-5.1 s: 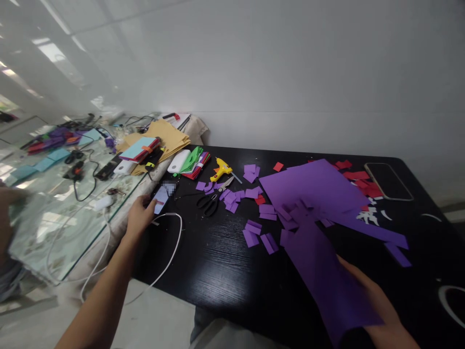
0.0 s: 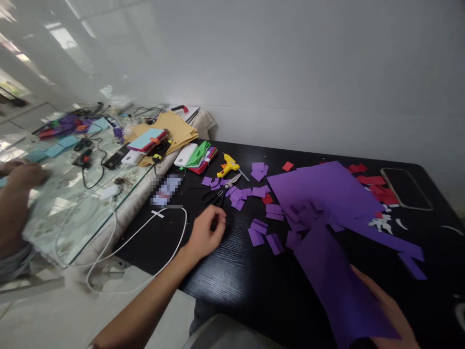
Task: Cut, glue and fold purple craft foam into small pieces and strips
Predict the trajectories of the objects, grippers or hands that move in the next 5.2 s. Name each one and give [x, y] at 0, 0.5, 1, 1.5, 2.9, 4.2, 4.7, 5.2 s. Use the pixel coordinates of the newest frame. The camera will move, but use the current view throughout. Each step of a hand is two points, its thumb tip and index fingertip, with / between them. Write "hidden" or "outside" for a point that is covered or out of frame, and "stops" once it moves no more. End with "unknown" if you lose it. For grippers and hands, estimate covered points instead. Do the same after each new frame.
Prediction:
left hand: [222, 219]/[224, 219] [231, 221]/[228, 224] [177, 192]/[172, 191] [209, 172]/[206, 163] [175, 192]/[160, 186] unknown
right hand: [343, 269]/[336, 260] [338, 266]/[331, 254] [337, 269]/[331, 255] [335, 267]/[327, 255] [335, 267]/[328, 254] [335, 269]/[331, 255] [343, 263]/[343, 256] unknown

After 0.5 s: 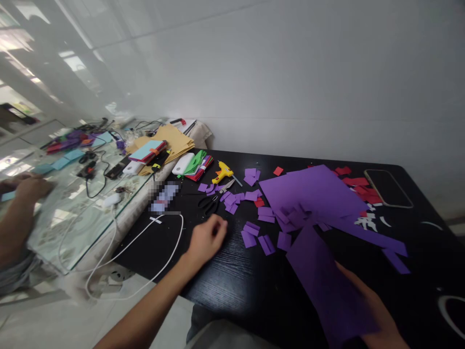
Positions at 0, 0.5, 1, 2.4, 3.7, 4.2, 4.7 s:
left hand: [225, 224]/[222, 227] [174, 198]/[170, 198] [205, 179]/[202, 171] [173, 199]/[159, 194] unknown
right hand: [327, 264]/[320, 253] [327, 267]/[320, 254] [325, 266]/[317, 254] [325, 266]/[318, 253] [325, 268]/[321, 254] [332, 262]/[332, 255] unknown

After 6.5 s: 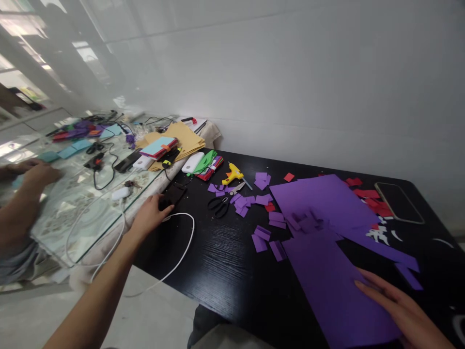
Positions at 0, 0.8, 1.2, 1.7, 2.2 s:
purple craft foam sheet: hidden [297, 230] [324, 277] [326, 283] [325, 282]
left hand: [172, 205]/[164, 197] [269, 223]/[268, 233] [206, 218]/[203, 230] [130, 206]/[127, 207] [125, 198]/[118, 206]

